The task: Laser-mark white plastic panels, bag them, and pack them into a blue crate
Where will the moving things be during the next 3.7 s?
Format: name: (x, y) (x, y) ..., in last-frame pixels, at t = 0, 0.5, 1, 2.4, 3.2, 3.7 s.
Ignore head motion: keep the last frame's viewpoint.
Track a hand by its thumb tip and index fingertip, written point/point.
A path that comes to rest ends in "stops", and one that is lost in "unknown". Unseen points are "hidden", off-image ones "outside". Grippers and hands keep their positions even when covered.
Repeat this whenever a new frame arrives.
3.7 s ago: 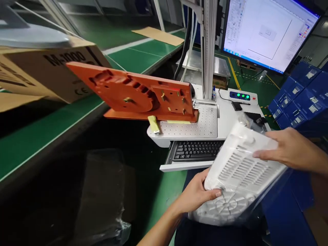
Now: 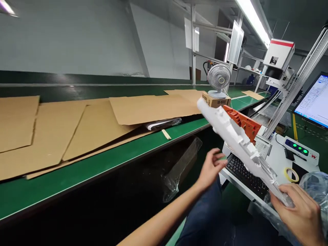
white plastic panel: (242, 147) (227, 155) (229, 129) (237, 123) stops
clear plastic bag: (305, 198) (289, 171) (269, 181) (258, 165) (262, 172) (261, 167)
left hand: (228, 162)/(220, 151) (203, 144)/(193, 139) (207, 124)/(200, 117) (221, 114)/(216, 108) (221, 116)/(214, 104) (228, 117)/(226, 107)
right hand: (275, 190)/(278, 194) (271, 183)/(273, 172) (258, 153)/(266, 158) (253, 137)/(258, 141) (254, 140)/(259, 142) (255, 137)/(259, 138)

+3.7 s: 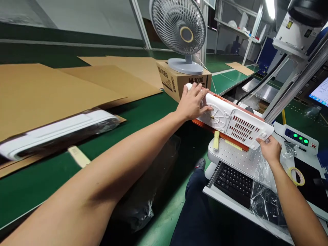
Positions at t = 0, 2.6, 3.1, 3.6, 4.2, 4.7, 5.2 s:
clear plastic bag: (269, 184) outside outside outside outside outside outside
left hand: (214, 109)/(209, 90) outside/(243, 239) outside outside outside outside outside
right hand: (258, 138)/(262, 138) outside outside/(261, 226) outside outside outside outside/(245, 242)

